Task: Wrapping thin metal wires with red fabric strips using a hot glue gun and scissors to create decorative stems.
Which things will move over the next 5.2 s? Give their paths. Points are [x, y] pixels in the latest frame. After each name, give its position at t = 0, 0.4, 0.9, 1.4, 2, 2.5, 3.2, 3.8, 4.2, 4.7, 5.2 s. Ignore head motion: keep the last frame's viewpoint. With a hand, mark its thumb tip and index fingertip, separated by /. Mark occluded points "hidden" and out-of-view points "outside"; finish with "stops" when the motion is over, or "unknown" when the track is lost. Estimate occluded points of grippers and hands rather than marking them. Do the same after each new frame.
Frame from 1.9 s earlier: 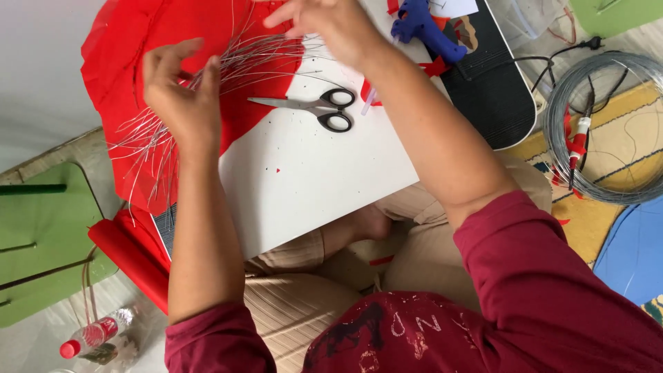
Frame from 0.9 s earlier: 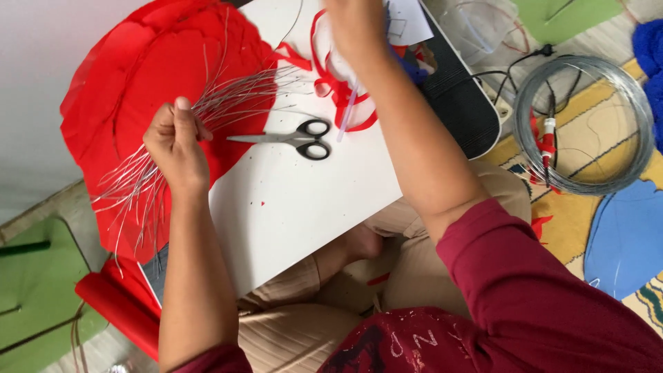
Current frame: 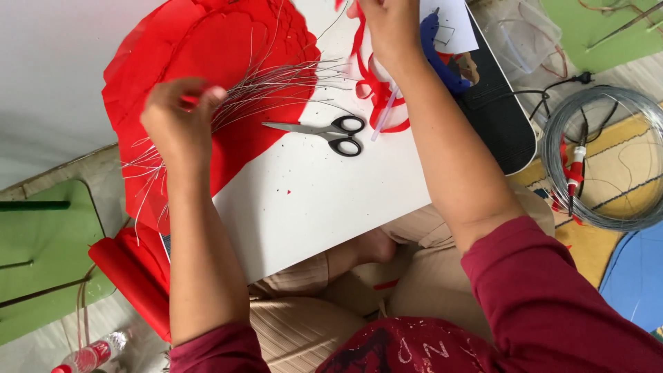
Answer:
blue hot glue gun: [435, 50] [435, 50] [435, 50] [435, 50] [435, 50] [435, 50] outside [315, 64] [309, 66] [308, 70] [309, 74]
thin wire partly wrapped in red: hidden hidden hidden [270, 92] [240, 84] [238, 99] [227, 94] [237, 100] stops
short red fabric strip: [357, 31] [320, 38] [267, 47] [310, 181] [296, 77] [306, 109] stops
tangle of long red fabric strips: [375, 88] [382, 69] stops
left hand: [221, 93]/[206, 86] [220, 110]/[218, 100] [213, 85]/[212, 79] [280, 101]/[284, 68] [224, 90]/[240, 64] [229, 89]/[239, 78] [218, 83]/[224, 76] [229, 89]/[234, 85] [233, 87]/[241, 87] stops
right hand: outside/[365, 10] [368, 2]/[362, 11] [286, 54]/[293, 65] [267, 111]/[265, 118] [289, 58]/[302, 76] [437, 56]/[448, 49] outside [324, 87]/[302, 98] [316, 85]/[311, 114] [316, 98]/[305, 88] [317, 100]/[310, 93]

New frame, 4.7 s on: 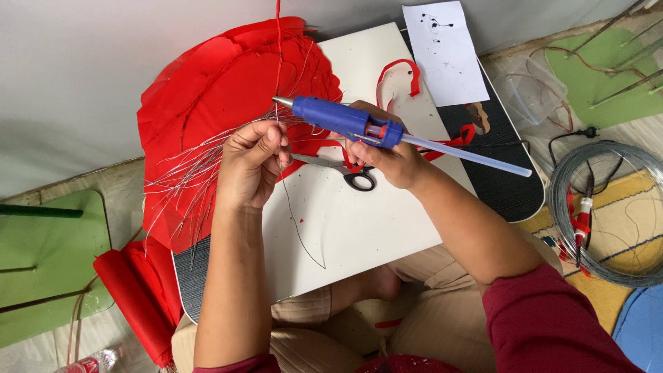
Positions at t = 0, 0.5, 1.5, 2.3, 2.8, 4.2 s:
blue hot glue gun: [347, 121] [349, 124] [349, 131] [357, 125] [446, 66] [459, 94]
thin wire partly wrapped in red: [279, 140] [277, 139] [277, 141] [280, 139] [273, 132] [254, 125]
left hand: [271, 126]/[280, 126] [269, 125]/[278, 126] [270, 124]/[279, 126] [272, 126]/[281, 128] [267, 122]/[272, 125] [246, 115]/[252, 113]
right hand: [351, 145]/[341, 135] [352, 147]/[345, 139] [350, 150]/[346, 137] [356, 148]/[350, 135] [441, 82]/[454, 62] [380, 122]/[372, 116]

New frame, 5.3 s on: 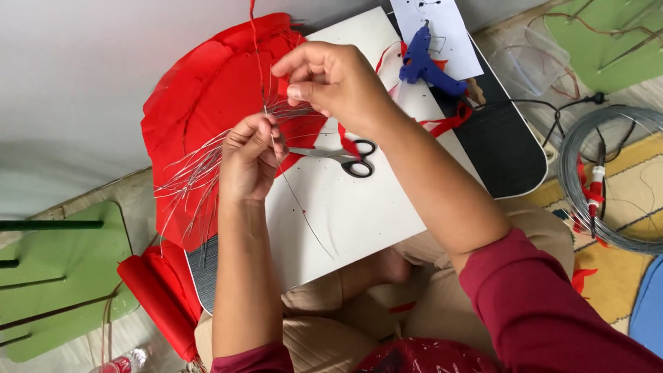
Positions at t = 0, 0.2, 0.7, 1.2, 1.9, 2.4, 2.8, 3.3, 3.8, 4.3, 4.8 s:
thin wire partly wrapped in red: [270, 130] [275, 129] [279, 127] [280, 125] [280, 122] [283, 122] [283, 120] [284, 116] [281, 112] [271, 109] [265, 104]
short red fabric strip: [334, 124] [322, 120] [317, 122] [318, 127] [306, 128] [307, 128] [305, 130] [304, 125] [260, 131] [260, 140] [265, 144]
left hand: [265, 122]/[271, 122] [269, 123]/[276, 124] [274, 122]/[280, 125] [274, 122]/[281, 122] [276, 122]/[276, 114] [283, 123]/[278, 114] [282, 123]/[280, 113] [285, 118]/[281, 112] [241, 116]/[242, 120] [240, 123]/[238, 112] [235, 116]/[242, 114]
right hand: [293, 96]/[277, 74] [289, 100]/[295, 77] [282, 104]/[295, 88] [279, 105]/[292, 92] [284, 98]/[289, 92] [282, 95]/[287, 91] [277, 97]/[284, 97] [286, 87]/[278, 90] [279, 114]/[272, 121] [294, 118]/[287, 120] [290, 100]/[281, 81]

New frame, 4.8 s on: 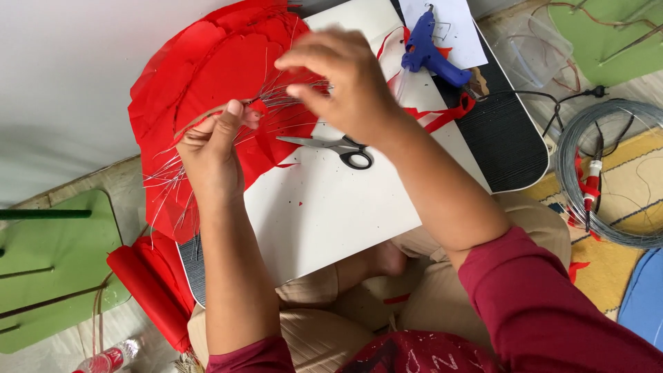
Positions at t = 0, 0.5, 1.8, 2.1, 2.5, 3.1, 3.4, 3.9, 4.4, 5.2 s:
thin wire partly wrapped in red: [264, 95] [260, 81] [274, 106] [278, 110] [281, 107] [278, 87] [274, 88] [269, 88] [270, 95] [276, 93]
short red fabric strip: [264, 137] [262, 148] [315, 140] [323, 143] [269, 143] [271, 141] [267, 137] [272, 139] [280, 143] [289, 127]
left hand: [234, 107]/[241, 105] [226, 100]/[240, 103] [273, 110]/[272, 113] [279, 119]/[270, 114] [264, 119]/[254, 115] [259, 112]/[247, 99] [246, 108]/[239, 98] [242, 103]/[249, 101] [261, 101]/[266, 98] [269, 108]/[270, 97]
right hand: [291, 91]/[282, 71] [260, 134]/[284, 115] [284, 106]/[289, 107] [279, 107]/[282, 111] [290, 104]/[292, 116] [282, 87]/[287, 89] [275, 91]/[279, 92] [277, 80]/[278, 87] [267, 98]/[267, 102] [280, 85]/[286, 100]

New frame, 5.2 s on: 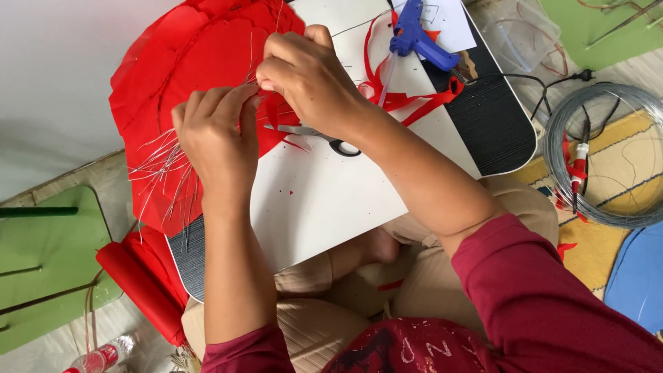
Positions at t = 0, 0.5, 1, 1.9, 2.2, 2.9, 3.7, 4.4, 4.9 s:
blue hot glue gun: [412, 35] [412, 35] [405, 26] [265, 47] [273, 51] [281, 44] [386, 7] [398, 39] [398, 39]
thin wire partly wrapped in red: [259, 81] [227, 87] [221, 82] [219, 82] [222, 84] [224, 83] [219, 79] [235, 82] [244, 89]
short red fabric strip: [275, 116] [261, 117] [261, 109] [253, 108] [255, 109] [256, 111] [255, 106] [258, 108] [263, 90]
left hand: [253, 97]/[253, 85] [226, 95]/[226, 90] [218, 93]/[221, 82] [212, 90]/[219, 88] [214, 91]/[222, 89] [215, 92]/[224, 90] [212, 89]/[219, 84] [226, 96]/[234, 89] [240, 98]/[242, 92]

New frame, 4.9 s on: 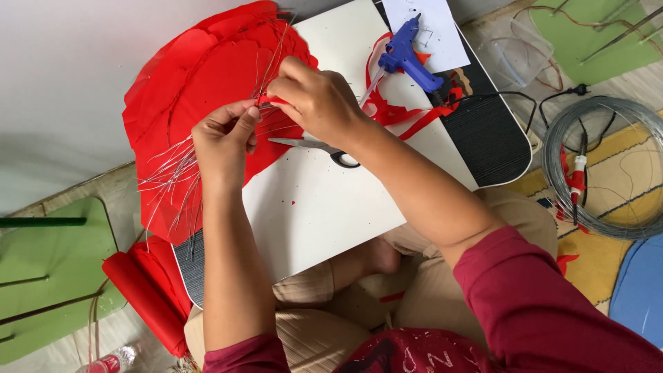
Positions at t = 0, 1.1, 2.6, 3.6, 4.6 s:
thin wire partly wrapped in red: [257, 100] [276, 89] [249, 107] [254, 116] [241, 108]
short red fabric strip: [275, 102] [291, 92] [282, 110] [308, 148] [264, 125]
left hand: [253, 109]/[254, 103] [257, 104]/[256, 98] [234, 107]/[222, 103] [249, 114]/[237, 116] [229, 106]/[212, 89]
right hand: [278, 95]/[279, 96] [291, 86]/[287, 91] [266, 112]/[272, 114] [270, 111]/[276, 112] [272, 118]/[264, 125]

